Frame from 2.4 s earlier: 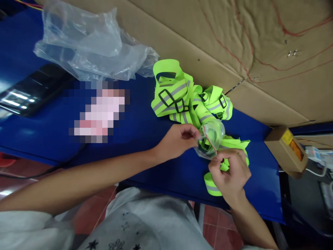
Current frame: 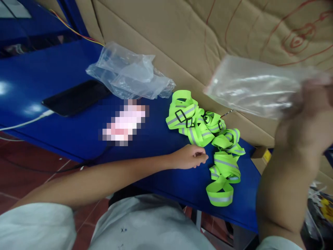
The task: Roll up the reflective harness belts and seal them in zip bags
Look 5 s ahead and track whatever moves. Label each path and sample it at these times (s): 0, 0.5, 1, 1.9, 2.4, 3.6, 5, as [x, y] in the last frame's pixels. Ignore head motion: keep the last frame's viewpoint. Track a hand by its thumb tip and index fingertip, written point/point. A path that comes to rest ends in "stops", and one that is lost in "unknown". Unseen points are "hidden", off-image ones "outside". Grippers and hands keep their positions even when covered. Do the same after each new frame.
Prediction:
clear zip bag: hidden [128, 59] [145, 83] [140, 76] stops
neon reflective harness belt with black buckle: [181, 116] [181, 116] [181, 116] [189, 114] [182, 115] [185, 118] [173, 151]
left hand: [209, 158]/[202, 164] [171, 84]/[171, 85] [155, 75]/[150, 73] [190, 119]/[191, 107] [190, 128]/[191, 115] [189, 127]/[192, 118] [165, 173]/[179, 162]

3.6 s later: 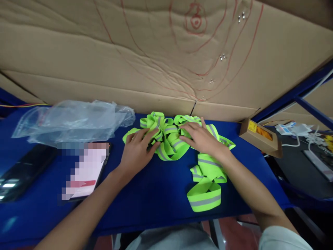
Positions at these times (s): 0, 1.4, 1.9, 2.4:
neon reflective harness belt with black buckle: [146, 135] [149, 175] [158, 186] [172, 161]
left hand: [157, 141]/[157, 131] [149, 201]/[161, 181] [153, 193]/[152, 168] [130, 157]/[128, 147]
right hand: [180, 138]/[178, 130] [196, 144]/[195, 134] [180, 219]/[169, 196] [224, 148]/[211, 141]

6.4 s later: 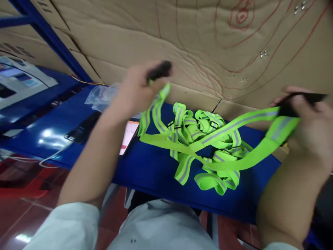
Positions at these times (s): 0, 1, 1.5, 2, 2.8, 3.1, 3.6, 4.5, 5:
neon reflective harness belt with black buckle: [194, 147] [209, 147] [212, 143] [207, 144] [216, 125] [218, 121] [224, 122] [218, 119] [214, 141]
left hand: [169, 83]/[175, 75] [215, 145]/[225, 129] [207, 118]/[207, 117] [207, 119]/[209, 120] [213, 103]/[210, 81] [217, 109]/[221, 76] [242, 125]/[240, 128] [228, 124]/[234, 113] [234, 142]/[234, 135]
right hand: [292, 94]/[283, 86] [225, 145]/[222, 140] [234, 125]/[232, 118] [226, 128]/[218, 120] [238, 131]/[215, 123] [244, 124]/[226, 119] [259, 117]/[248, 132] [223, 119]/[243, 85] [224, 132]/[231, 117]

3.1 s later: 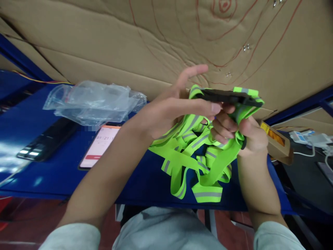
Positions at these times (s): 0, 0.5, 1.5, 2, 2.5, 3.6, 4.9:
neon reflective harness belt with black buckle: [211, 122] [218, 122] [209, 119] [207, 141] [200, 131] [207, 122] [199, 113]
left hand: [209, 108]/[209, 71] [239, 127]/[235, 129] [220, 123]/[225, 110] [226, 141]/[226, 132] unknown
right hand: [238, 124]/[218, 118] [253, 115]/[242, 131] [215, 119]/[233, 81] [217, 131]/[222, 115] [211, 116]/[203, 107] [207, 123]/[210, 104] [207, 119]/[203, 99]

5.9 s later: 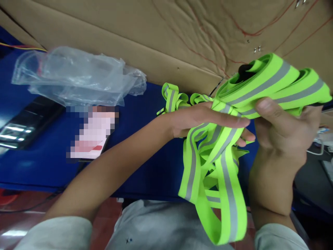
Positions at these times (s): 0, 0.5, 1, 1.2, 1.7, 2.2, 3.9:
neon reflective harness belt with black buckle: [255, 94] [227, 103] [240, 108] [247, 100] [240, 107] [240, 110] [224, 113]
left hand: [251, 122]/[259, 128] [240, 120]/[243, 103] [237, 134]/[239, 114] [228, 126]/[238, 100] [244, 143]/[245, 131] [244, 138]/[238, 129] [219, 128]/[230, 109]

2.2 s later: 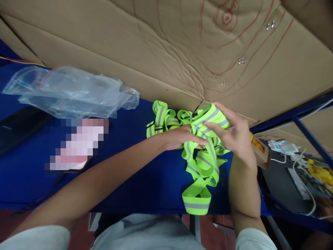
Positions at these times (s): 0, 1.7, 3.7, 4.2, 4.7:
clear zip bag: [81, 87] [81, 87] [72, 90] [142, 150] [161, 171]
neon reflective harness belt with black buckle: [210, 125] [200, 127] [223, 139] [215, 145] [215, 147]
left hand: [213, 146]/[211, 140] [196, 139]/[204, 124] [61, 80]/[30, 77] [173, 161]/[185, 145] [180, 194]/[192, 155]
right hand: [205, 124]/[210, 105] [194, 133]/[197, 113] [226, 136]/[226, 131] [221, 142]/[219, 139] [216, 148]/[221, 138]

